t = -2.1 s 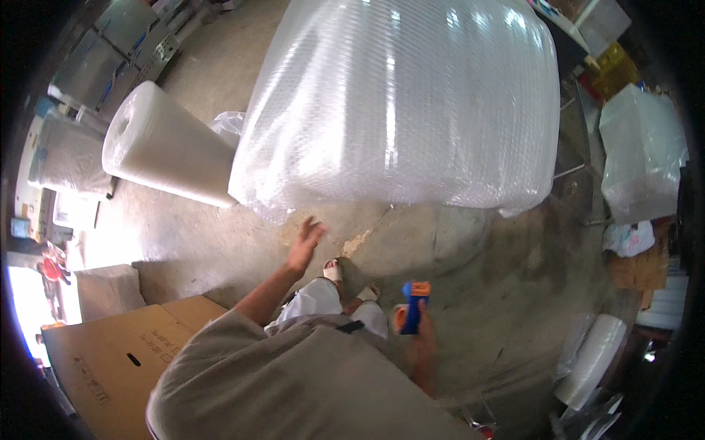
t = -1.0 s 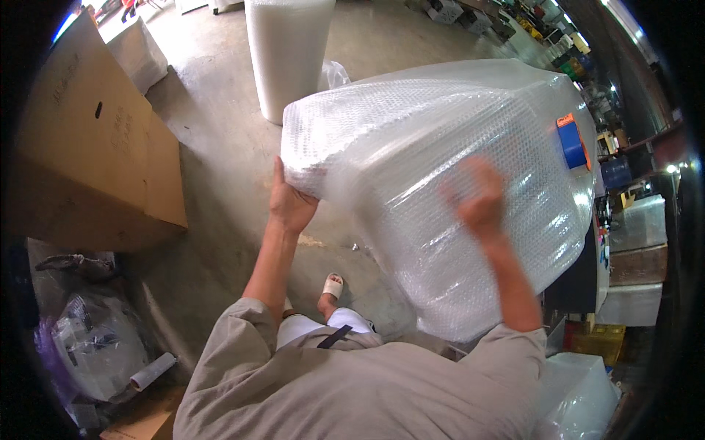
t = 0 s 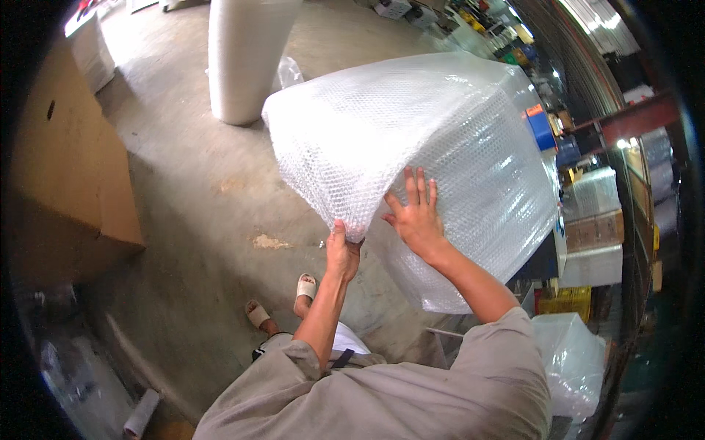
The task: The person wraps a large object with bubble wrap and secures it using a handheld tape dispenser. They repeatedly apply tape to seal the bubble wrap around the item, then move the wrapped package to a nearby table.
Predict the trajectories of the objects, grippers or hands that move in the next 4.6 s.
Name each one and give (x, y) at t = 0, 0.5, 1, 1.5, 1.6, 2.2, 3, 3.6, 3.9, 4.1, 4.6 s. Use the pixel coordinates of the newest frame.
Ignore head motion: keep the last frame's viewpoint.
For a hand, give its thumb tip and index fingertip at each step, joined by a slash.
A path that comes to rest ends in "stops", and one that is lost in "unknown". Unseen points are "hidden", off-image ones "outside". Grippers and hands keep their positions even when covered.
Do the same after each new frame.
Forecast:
orange and blue tape dispenser: (541, 128) (541, 128) (543, 124) (335, 198) (337, 198) (361, 241) (352, 307) (318, 258) (312, 235) (326, 234) (391, 268)
left hand: (337, 218)/(348, 209) (344, 216)/(349, 226) (330, 249)/(338, 241) (345, 234)/(350, 239) (343, 233)/(349, 238) (330, 239)/(333, 241) (365, 239)/(384, 253) (329, 229)/(331, 239) (320, 203)/(320, 212) (329, 161)/(329, 167) (348, 152)/(354, 138)
right hand: (385, 217)/(386, 192) (493, 154)/(509, 145) (536, 137)/(549, 136) (311, 198)/(337, 212) (314, 195)/(341, 213) (343, 232)/(368, 247) (361, 302)/(338, 306) (298, 260)/(327, 272) (291, 238)/(325, 250) (309, 236)/(339, 253) (378, 266)/(394, 280)

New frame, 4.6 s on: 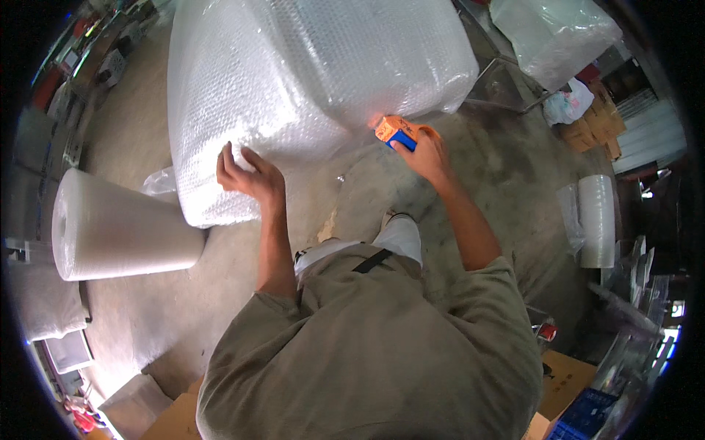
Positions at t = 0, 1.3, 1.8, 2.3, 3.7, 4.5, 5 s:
orange and blue tape dispenser: (400, 133) (349, 163) (407, 133) (432, 159) (320, 33) (394, 21) (419, 50)
left hand: (264, 147)/(251, 138) (271, 154)/(277, 151) (357, 165)/(369, 144) (361, 152)/(378, 127) (216, 100)/(191, 97) (346, 84)/(329, 35) (358, 79)/(348, 32)
right hand: (393, 145)/(412, 133) (353, 181)/(373, 154) (401, 144)/(421, 139) (441, 155)/(430, 158) (314, 35)/(350, 28) (383, 24)/(410, 7) (423, 65)/(443, 52)

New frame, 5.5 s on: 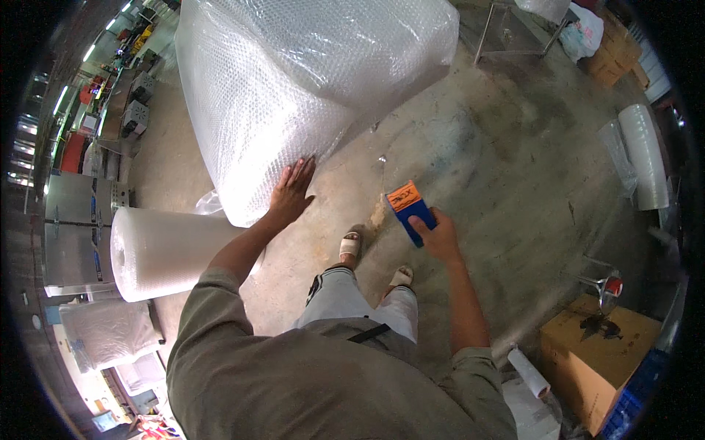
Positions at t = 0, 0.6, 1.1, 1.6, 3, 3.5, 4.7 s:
orange and blue tape dispenser: (412, 211) (315, 201) (334, 170) (340, 186) (301, 196) (316, 191) (278, 234)
left hand: (322, 201)/(316, 170) (257, 156)/(261, 156) (305, 180)/(320, 159) (326, 183)/(338, 154) (283, 207)/(290, 212) (286, 205)/(307, 188) (221, 193)/(226, 190)
right hand: (410, 220)/(418, 219) (319, 217)/(335, 195) (333, 176)/(340, 162) (344, 177)/(337, 191) (299, 200)/(314, 191) (312, 194)/(318, 183) (278, 249)/(290, 234)

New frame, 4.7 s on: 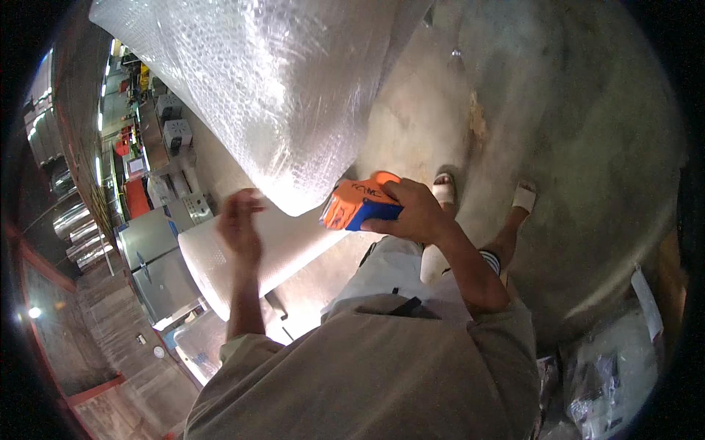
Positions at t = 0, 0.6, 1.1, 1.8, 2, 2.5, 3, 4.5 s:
orange and blue tape dispenser: (361, 205) (379, 222) (355, 183) (360, 140) (381, 152) (485, 181) (442, 111) (380, 130)
left hand: (246, 190)/(254, 180) (344, 211)/(349, 210) (230, 166)/(232, 165) (334, 174)/(345, 145) (331, 161)/(334, 147) (302, 207)/(310, 174) (261, 136)/(204, 95) unknown
right hand: (367, 230)/(380, 197) (380, 260)/(392, 210) (354, 206)/(371, 172) (359, 145)/(367, 142) (380, 139)/(387, 156) (482, 169)/(488, 188) (467, 105)/(444, 118) (380, 116)/(378, 141)

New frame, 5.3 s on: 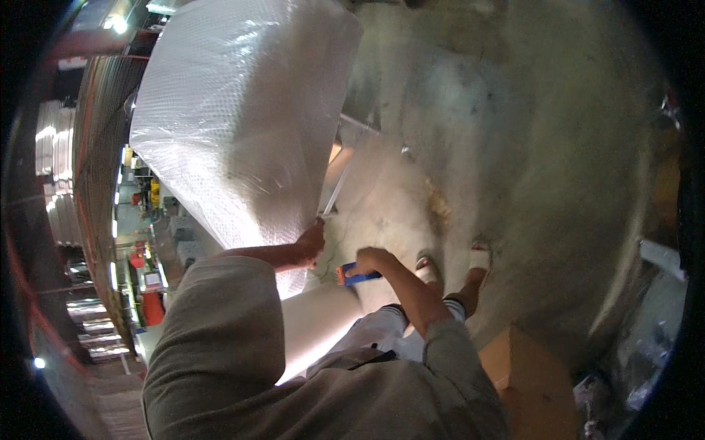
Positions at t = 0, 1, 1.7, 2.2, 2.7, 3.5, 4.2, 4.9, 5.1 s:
orange and blue tape dispenser: (358, 273) (254, 209) (306, 185) (342, 162) (418, 172) (301, 126) (385, 157) (369, 6) outside
left hand: (310, 263)/(310, 244) (239, 216)/(253, 209) (230, 207)/(225, 204) (261, 186)/(232, 177) (326, 158)/(331, 148) (245, 122)/(250, 121) (341, 140)/(343, 125) outside/(319, 9) outside
right hand: (347, 277)/(365, 266) (257, 235)/(265, 185) (306, 204)/(320, 168) (342, 172)/(355, 149) (415, 154)/(424, 181) (303, 129)/(317, 115) (377, 145)/(398, 162) outside/(377, 5) outside

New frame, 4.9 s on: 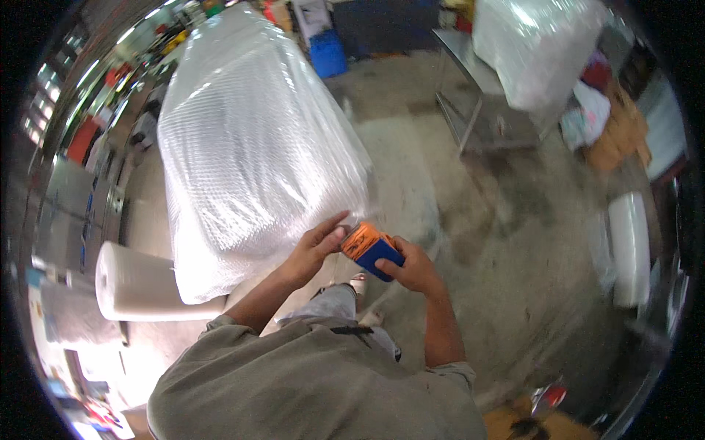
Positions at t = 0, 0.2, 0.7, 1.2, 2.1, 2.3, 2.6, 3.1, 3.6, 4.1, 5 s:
orange and blue tape dispenser: (372, 251) (360, 202) (341, 120) (374, 104) (382, 149) (418, 162) (440, 190) (404, 254) (346, 245) (393, 202) (424, 154)
left hand: (338, 230)/(346, 222) (320, 184)/(339, 182) (219, 162)/(213, 162) (345, 136)/(293, 125) (349, 171)/(336, 150) (365, 170)/(351, 158) (412, 189)/(404, 195) (374, 250)/(379, 248) (254, 272)/(254, 271) (247, 263)/(244, 270) (374, 172)/(374, 176)
right hand: (378, 263)/(384, 244) (368, 212)/(369, 184) (348, 113)/(359, 110) (380, 98)/(389, 101) (379, 153)/(380, 142) (410, 160)/(422, 160) (441, 193)/(444, 195) (412, 265)/(409, 242) (350, 258)/(359, 239) (390, 216)/(408, 202) (429, 152)/(431, 159)

